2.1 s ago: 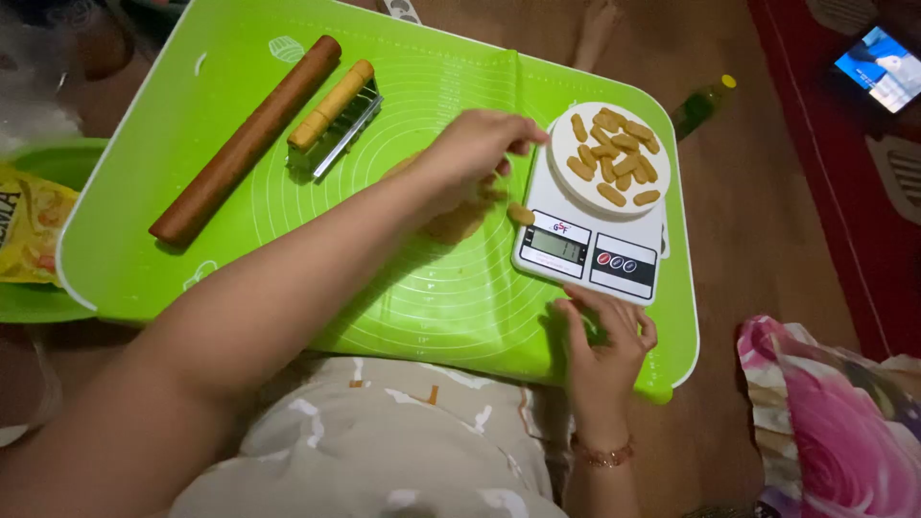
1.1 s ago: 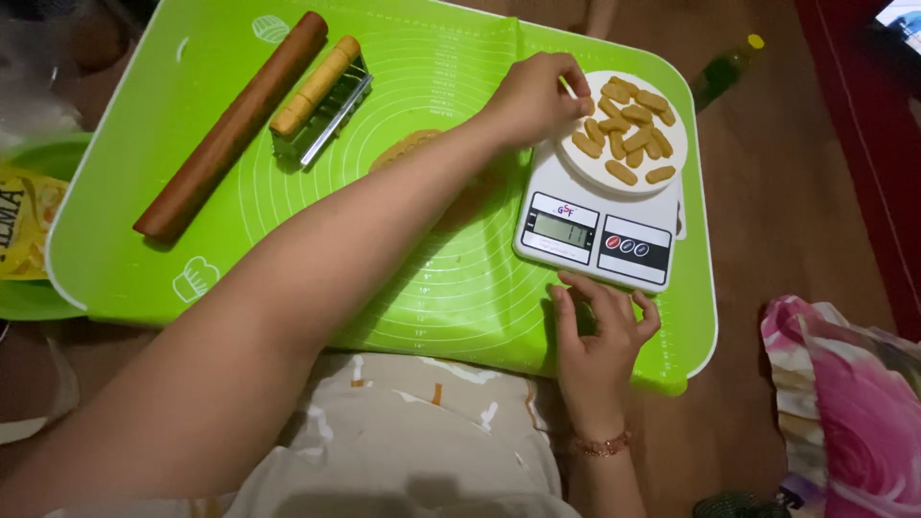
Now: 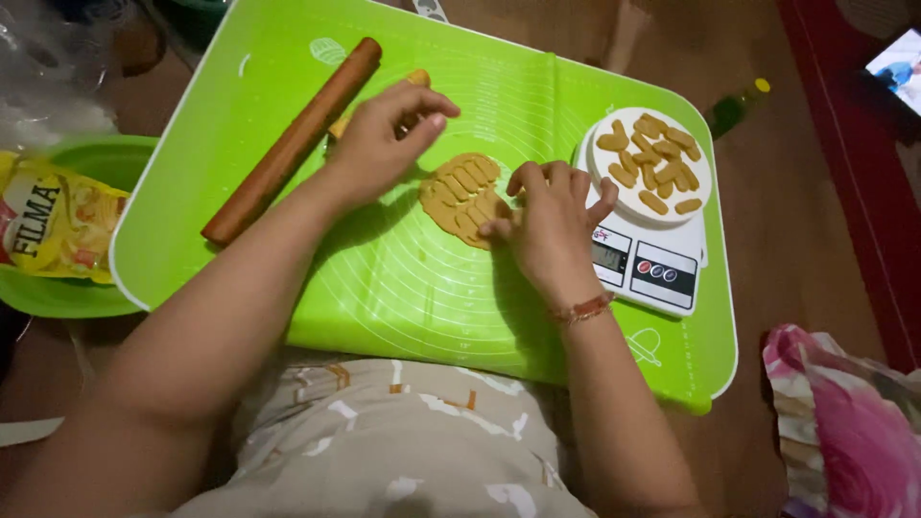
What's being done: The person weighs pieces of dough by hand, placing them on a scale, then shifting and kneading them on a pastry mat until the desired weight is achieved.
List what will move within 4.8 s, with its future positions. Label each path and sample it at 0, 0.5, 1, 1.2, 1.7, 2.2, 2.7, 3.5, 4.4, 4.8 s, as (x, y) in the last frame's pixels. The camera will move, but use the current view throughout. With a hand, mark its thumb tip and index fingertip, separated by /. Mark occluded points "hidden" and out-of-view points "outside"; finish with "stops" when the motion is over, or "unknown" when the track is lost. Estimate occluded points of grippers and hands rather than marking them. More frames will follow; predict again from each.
small oblong dough piece: hidden hidden hidden hidden hidden (495, 208) (495, 176) (466, 179) (459, 176) (491, 194)
left hand: (441, 120)/(452, 113) (445, 136)/(449, 134) (449, 143)/(454, 139) (448, 143)/(453, 139) (451, 147)/(454, 143) (454, 153)/(458, 146) (481, 175)/(493, 173) (481, 194)/(490, 190) (481, 194)/(476, 199) (477, 186)/(470, 205)
right hand: (482, 228)/(515, 191) (493, 233)/(510, 197) (507, 206)/(498, 203) (504, 206)/(500, 200) (504, 202)/(500, 202) (508, 207)/(506, 201) (508, 178)/(502, 167) (506, 190)/(506, 172) (496, 198)/(506, 176) (479, 216)/(504, 163)

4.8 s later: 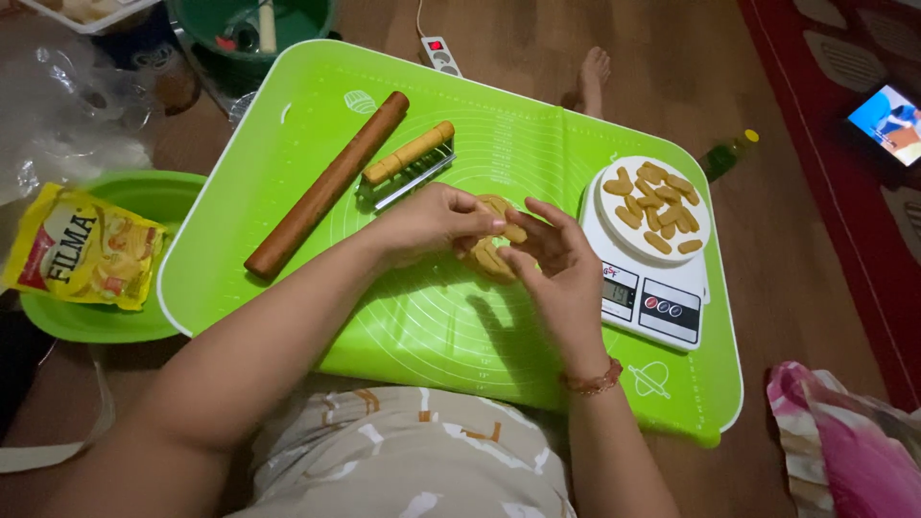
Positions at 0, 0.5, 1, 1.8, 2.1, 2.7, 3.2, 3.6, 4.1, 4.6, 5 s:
small oblong dough piece: (512, 232) (518, 240) (522, 240) (528, 252) (527, 250) (561, 237) (672, 178) (672, 189) hidden hidden hidden
small oblong dough piece: hidden hidden (484, 232) (480, 246) (482, 249) (523, 242) (645, 181) (614, 188) (573, 198) (558, 257) (563, 245)
left hand: (500, 224)/(492, 241) (510, 233)/(503, 248) (497, 180)/(498, 235) (494, 184)/(533, 255) (493, 187)/(528, 254) (533, 171)/(560, 243) (675, 107)/(678, 191) (701, 145)/(688, 182) (560, 187)/(567, 193) (489, 243)/(534, 236) (536, 258)/(547, 212)
right hand: (504, 252)/(527, 204) (508, 254)/(552, 192) (514, 259)/(574, 187) (518, 275)/(579, 192) (546, 253)/(539, 240) (572, 245)/(564, 227) (694, 182)/(683, 168) (687, 188)/(678, 177) (802, 257)/(809, 255) (547, 290)/(624, 242) (580, 258)/(596, 228)

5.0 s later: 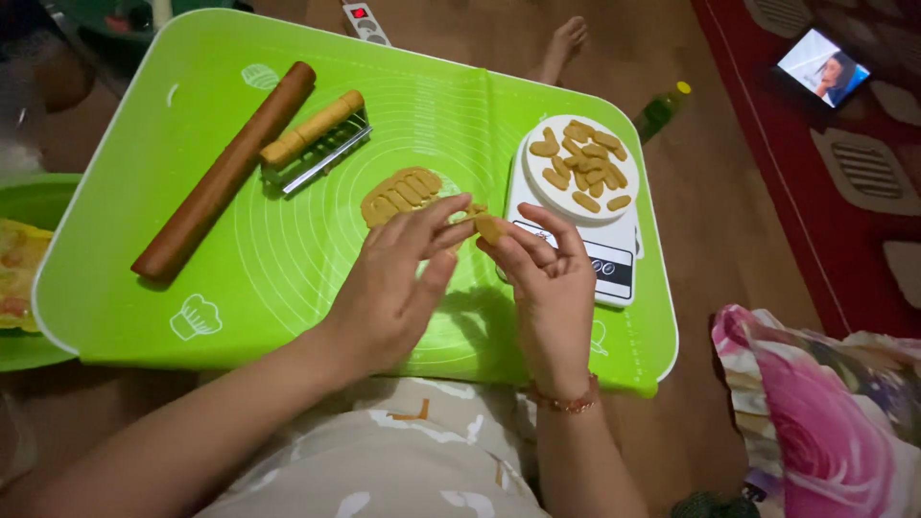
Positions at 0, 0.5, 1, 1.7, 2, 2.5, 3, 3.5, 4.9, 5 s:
small oblong dough piece: (488, 229) (587, 134) hidden hidden hidden hidden hidden hidden hidden hidden
left hand: (447, 249)/(459, 197) (425, 241)/(417, 184) (324, 171)/(334, 147) (385, 188)/(396, 178) (382, 187)/(394, 178) (386, 184)/(398, 178) (387, 184)/(398, 177) (388, 187)/(399, 180) (374, 173)/(385, 164) (372, 172)/(383, 162)
right hand: (505, 242)/(522, 209) (598, 141)/(595, 110) (643, 138)/(647, 127) (473, 231)/(460, 226) (436, 254)/(432, 227) (440, 248)/(443, 226) (431, 246)/(441, 239) (464, 220)/(443, 220) (557, 147)/(566, 117) (513, 159)/(515, 137)

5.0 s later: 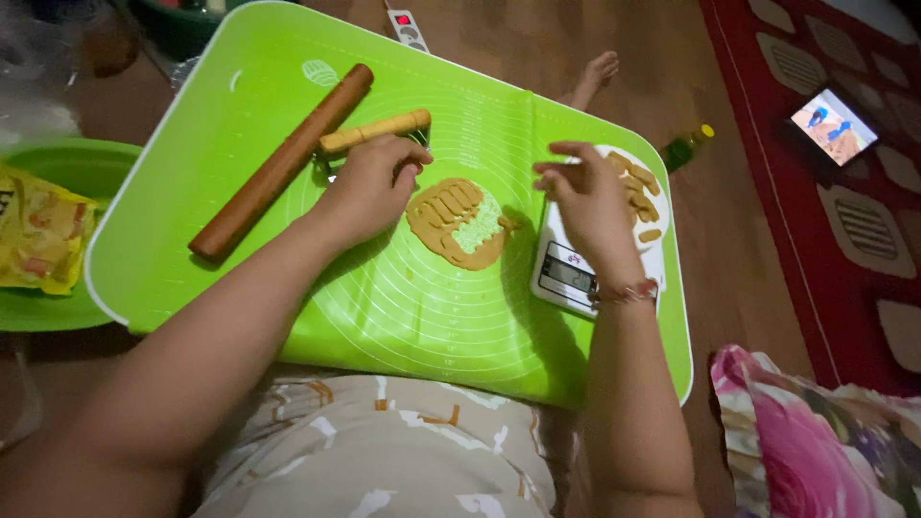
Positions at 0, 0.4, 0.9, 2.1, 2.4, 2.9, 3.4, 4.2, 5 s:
small oblong dough piece: (450, 203) (450, 203) (450, 203) (450, 203) (450, 203) (450, 203) (461, 191) (627, 163) hidden
right hand: (548, 172)/(551, 151) (500, 176)/(502, 157) (499, 157)/(509, 150) (491, 168)/(493, 151) (459, 186)/(476, 151) (482, 172)/(482, 148) (475, 184)/(476, 157) (645, 162)/(639, 149) (645, 147)/(639, 136)

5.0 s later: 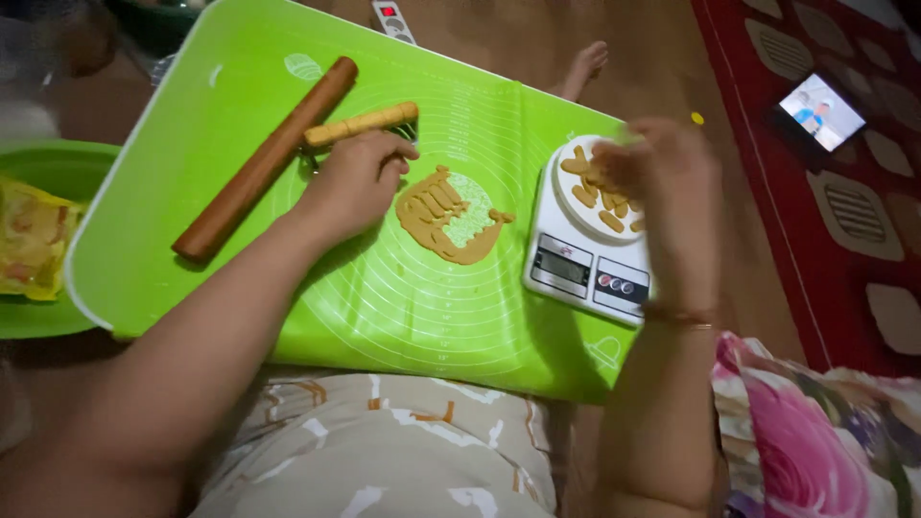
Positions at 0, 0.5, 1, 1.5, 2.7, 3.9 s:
small oblong dough piece: (439, 197) hidden hidden hidden (444, 173) (433, 179)
left hand: (397, 163)/(411, 156) (400, 160)/(411, 152) (399, 162)/(411, 153) (400, 161)/(409, 154) (434, 162)/(443, 163) (433, 159)/(436, 160)
right hand: (638, 141)/(632, 129) (444, 198)/(464, 155) (452, 190)/(462, 154) (444, 193)/(460, 155) (467, 167)/(468, 143) (442, 185)/(462, 155)

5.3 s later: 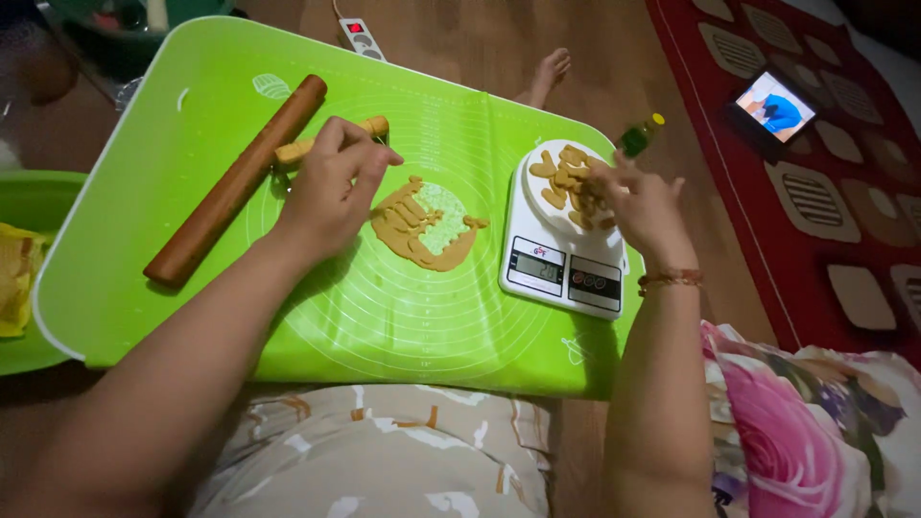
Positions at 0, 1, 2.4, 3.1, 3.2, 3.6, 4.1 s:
small oblong dough piece: (407, 214) (407, 214) (418, 193) (599, 159) hidden hidden hidden
right hand: (607, 169)/(604, 172) (485, 216)/(482, 202) (424, 190)/(431, 155) (620, 146)/(624, 136) (648, 150)/(643, 142) (849, 217)/(834, 206) (822, 205)/(792, 209)

